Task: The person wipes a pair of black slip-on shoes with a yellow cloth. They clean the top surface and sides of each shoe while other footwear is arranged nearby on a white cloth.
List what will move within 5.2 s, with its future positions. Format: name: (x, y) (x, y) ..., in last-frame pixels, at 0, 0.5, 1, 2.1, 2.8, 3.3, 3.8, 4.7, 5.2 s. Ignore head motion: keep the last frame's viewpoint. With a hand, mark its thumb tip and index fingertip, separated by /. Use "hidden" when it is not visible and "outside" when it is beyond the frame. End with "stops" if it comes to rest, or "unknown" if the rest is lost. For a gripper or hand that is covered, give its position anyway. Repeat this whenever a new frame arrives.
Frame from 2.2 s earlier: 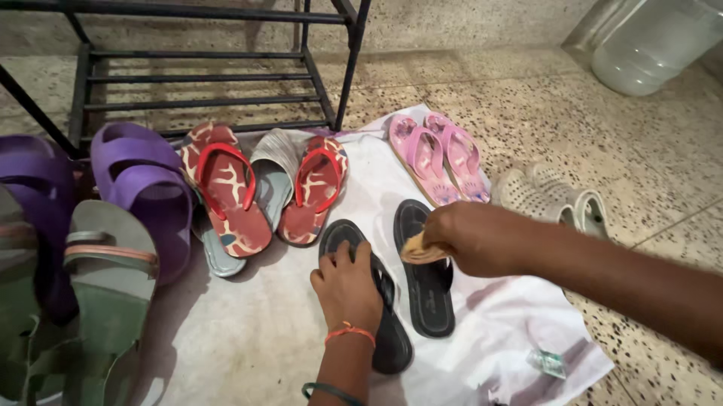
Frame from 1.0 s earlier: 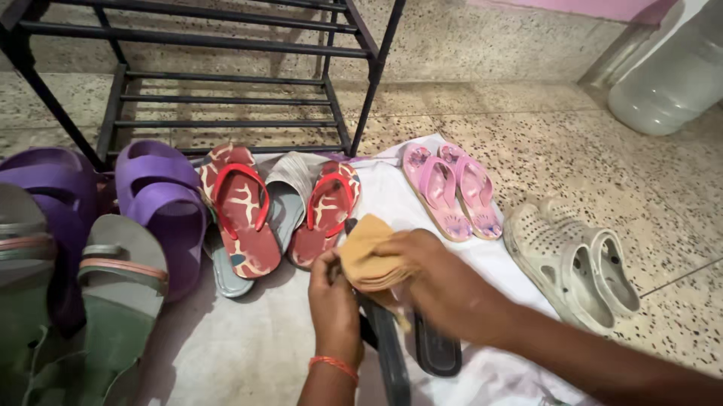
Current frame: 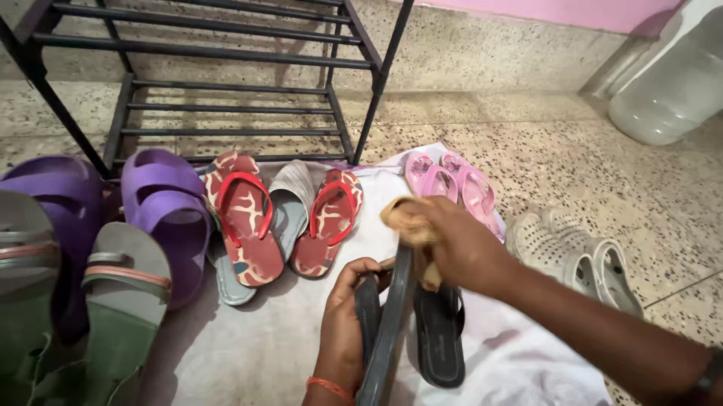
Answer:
yellow cloth: (411, 228) (432, 251) (420, 355) (457, 338) (442, 369) (401, 272) (398, 242) (439, 288) (431, 278)
black flip-flop: (386, 321) (368, 310) (344, 308) (350, 320) (351, 311) (370, 315) (382, 324) (368, 322) (342, 317)
left hand: (368, 283)/(376, 275) (328, 273)/(340, 251) (293, 268)/(302, 251) (303, 266)/(320, 263) (307, 264)/(326, 258) (339, 272)/(354, 266) (345, 272)/(362, 264) (377, 300)/(372, 273) (413, 269)/(388, 265)
right hand: (431, 239)/(395, 206) (445, 241)/(426, 218) (431, 358)/(399, 342) (478, 331)/(459, 352) (454, 373)/(438, 382) (426, 290)/(404, 270) (423, 271)/(403, 230) (447, 281)/(421, 260) (432, 257)/(414, 250)

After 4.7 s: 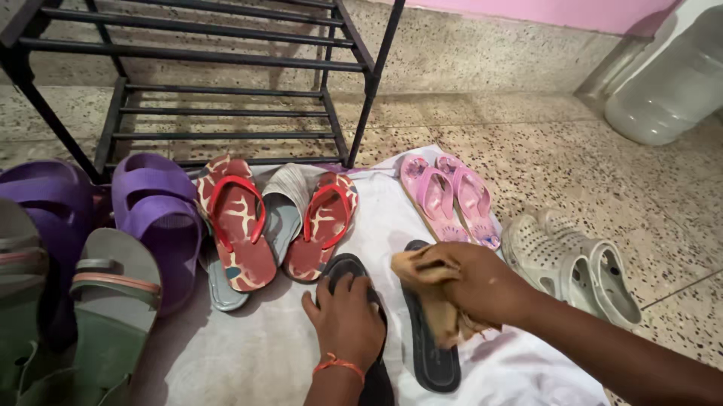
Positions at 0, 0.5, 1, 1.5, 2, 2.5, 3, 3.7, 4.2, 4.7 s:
yellow cloth: (434, 293) (426, 283) (416, 295) (382, 329) (412, 279) (369, 298) (356, 299) (327, 302) (337, 302) (348, 301)
black flip-flop: (361, 329) (333, 325) (333, 325) (333, 325) (355, 329) stops
left hand: (372, 305)/(368, 278) (407, 274)/(383, 270) (393, 269)/(384, 266) (336, 263)/(365, 256) (360, 299)/(329, 271) (388, 372)/(325, 296) (392, 371)/(323, 296) (393, 367)/(363, 319) stops
right hand: (441, 286)/(416, 265) (427, 262)/(409, 255) (418, 271)/(414, 254) (370, 295)/(356, 262) (413, 273)/(402, 244) (400, 327)/(369, 290) (378, 316)/(354, 297) (342, 309)/(334, 305) (353, 304)/(347, 304) (360, 298)/(354, 294)

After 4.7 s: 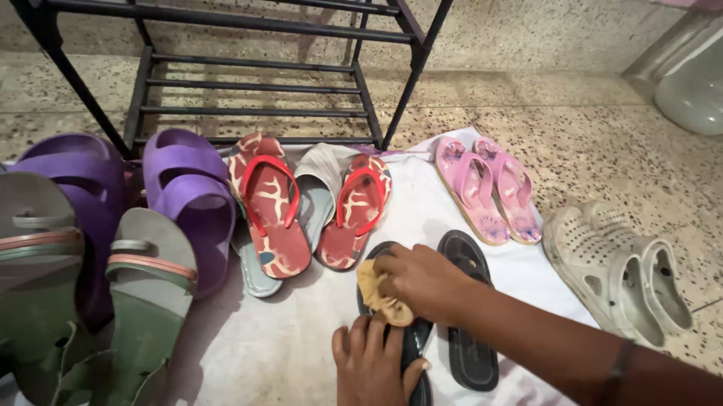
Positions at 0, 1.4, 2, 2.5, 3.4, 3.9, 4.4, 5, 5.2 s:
yellow cloth: (382, 293) (452, 277) (438, 268) (413, 277) (451, 310) (403, 315) outside (428, 359) (435, 344)
left hand: (425, 365)/(396, 313) (440, 321)/(398, 268) (409, 308)/(389, 265) (399, 306)/(389, 279) (409, 300)/(382, 274) (370, 256)/(379, 271) (380, 277)/(383, 287) (379, 281)/(379, 283) (386, 299)/(379, 283)
right hand: (394, 291)/(388, 286) (446, 269)/(440, 244) (439, 265)/(424, 223) (432, 297)/(415, 278) (451, 312)/(441, 308) (427, 346)/(397, 318) outside/(404, 404) outside (447, 348)/(426, 334)

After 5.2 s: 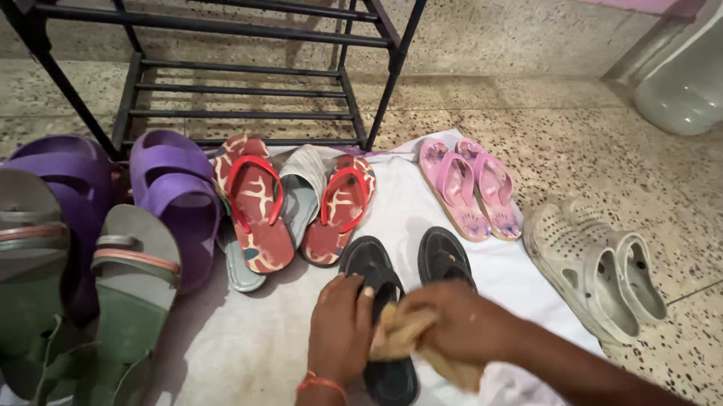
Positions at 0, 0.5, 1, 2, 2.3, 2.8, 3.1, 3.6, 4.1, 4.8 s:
yellow cloth: (409, 334) (411, 281) (379, 285) (353, 248) (359, 249) (375, 247) (375, 246) (381, 272) (386, 292) (351, 295)
left hand: (364, 292)/(359, 278) (379, 317)/(356, 284) (385, 333)/(358, 287) (406, 333)/(336, 283) (404, 340)/(333, 283) (400, 341)/(338, 283) (403, 340)/(341, 281) (402, 341)/(337, 282) (400, 341)/(331, 282) (395, 330)/(312, 288)
right hand: (421, 337)/(401, 324) (428, 267)/(422, 253) (397, 321)/(384, 289) (377, 278)/(355, 259) (386, 268)/(374, 266) (398, 268)/(386, 263) (395, 272)/(379, 259) (392, 279)/(379, 252) (407, 310)/(384, 280) (378, 336)/(343, 305)

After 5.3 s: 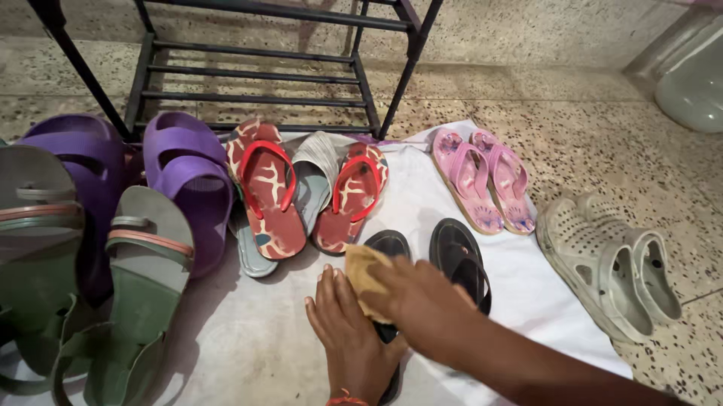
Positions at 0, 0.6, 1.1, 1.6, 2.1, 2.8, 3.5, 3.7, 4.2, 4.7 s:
yellow cloth: (366, 280) (411, 296) (461, 327) (382, 223) (409, 192) (392, 224) (368, 233) (406, 226) (422, 246) (403, 310)
left hand: (415, 329)/(336, 275) (410, 332)/(350, 268) (414, 333)/(349, 267) (410, 333)/(382, 282) (412, 336)/(380, 286) (410, 337)/(379, 283) (410, 336)/(376, 280) (413, 334)/(374, 276) (412, 327)/(363, 273) (369, 249)/(375, 252)
right hand: (392, 308)/(369, 292) (421, 303)/(406, 262) (451, 312)/(430, 300) (407, 246)/(386, 228) (425, 223)/(412, 212) (412, 247)/(396, 241) (396, 260)/(384, 259) (417, 264)/(406, 250) (449, 272)/(432, 267) (419, 328)/(407, 304)

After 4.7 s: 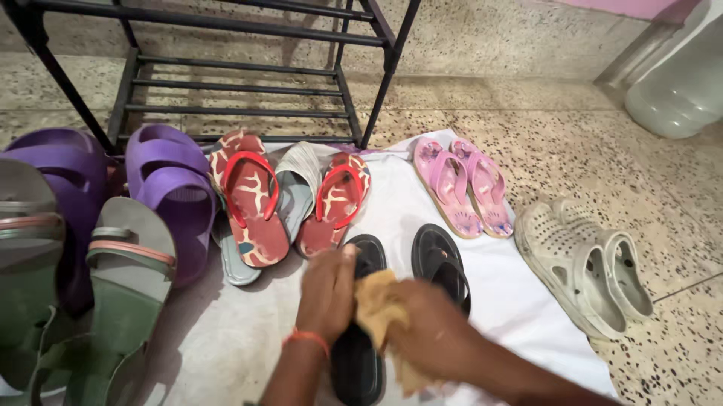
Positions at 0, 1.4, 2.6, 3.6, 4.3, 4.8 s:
yellow cloth: (382, 314) (375, 305) (470, 304) (475, 288) (464, 295) (469, 297)
left hand: (348, 255)/(355, 258) (353, 261)/(358, 266) (433, 267)/(428, 264) (443, 272)/(421, 246) (446, 263)/(459, 264) (420, 263)/(442, 269)
right hand: (397, 331)/(386, 308) (389, 332)/(372, 303) (498, 258)/(466, 266) (481, 239)/(477, 240) (467, 254)/(482, 234) (469, 281)/(466, 256)

